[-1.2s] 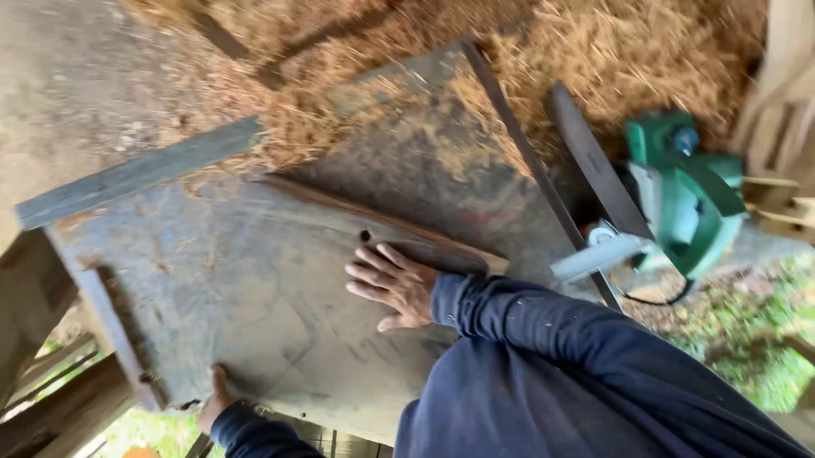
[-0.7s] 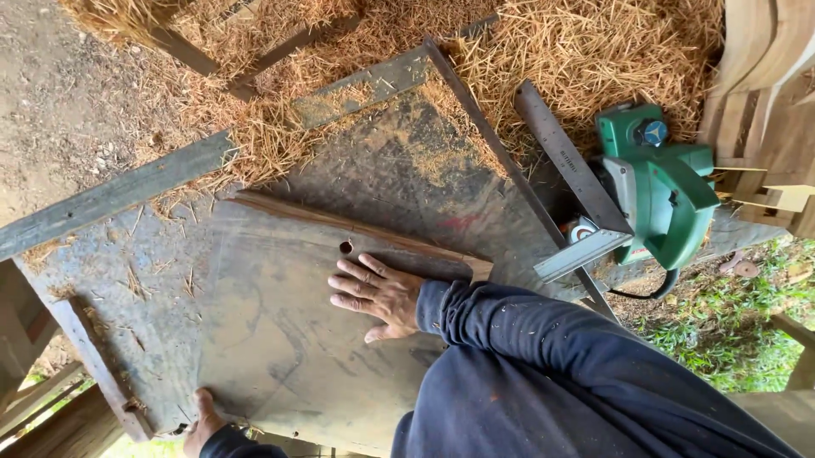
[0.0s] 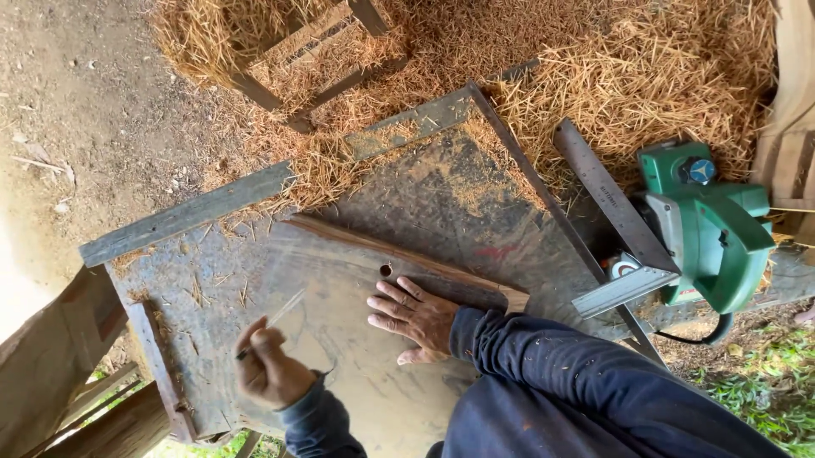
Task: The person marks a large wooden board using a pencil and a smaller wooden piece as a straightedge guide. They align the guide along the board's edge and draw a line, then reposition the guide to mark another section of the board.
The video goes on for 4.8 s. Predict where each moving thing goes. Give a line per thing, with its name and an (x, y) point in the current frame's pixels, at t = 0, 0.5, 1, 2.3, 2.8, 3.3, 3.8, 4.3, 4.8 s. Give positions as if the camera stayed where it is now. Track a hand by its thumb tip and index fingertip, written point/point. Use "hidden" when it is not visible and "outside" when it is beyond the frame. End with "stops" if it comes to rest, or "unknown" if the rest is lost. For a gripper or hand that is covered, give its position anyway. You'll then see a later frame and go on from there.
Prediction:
large translucent template board with a hole: (350, 350) (330, 329) (333, 335) (362, 351) (360, 352) (358, 356) (361, 352) (360, 354) (356, 349)
thin pale marking pencil: (271, 322) (465, 276) (470, 278) (402, 256) (344, 244) (294, 230) (297, 223) (341, 237) (378, 252)
left hand: (259, 333)/(263, 323) (469, 279)/(470, 267) (480, 277)/(477, 271) (401, 254)/(402, 257) (347, 241)/(348, 239) (296, 227)/(298, 226) (298, 223)/(300, 219) (331, 234)/(335, 232) (374, 246)/(373, 245)

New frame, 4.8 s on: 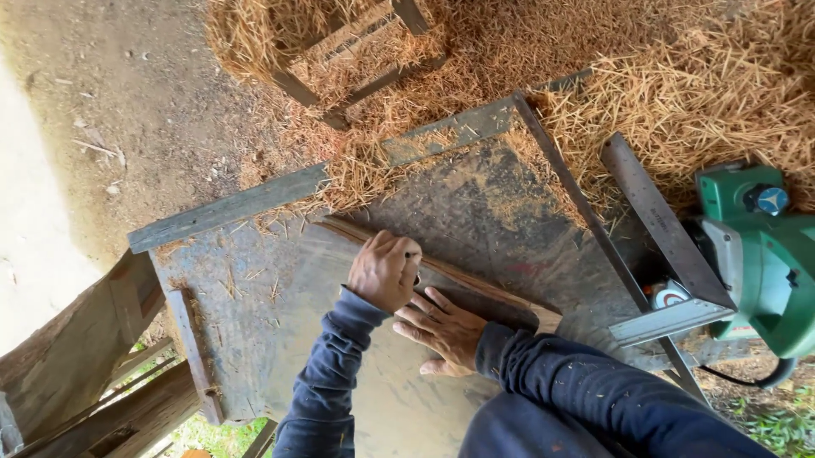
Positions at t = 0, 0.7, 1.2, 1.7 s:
thin pale marking pencil: (413, 262) (457, 281) (466, 288) outside
left hand: (409, 256)/(409, 254) (450, 273)/(451, 278) (478, 293)/(478, 289) (381, 434)/(369, 449)
right hand: (424, 373)/(396, 322) (423, 375)/(395, 320) (419, 365)/(400, 308) (442, 333)/(445, 281)

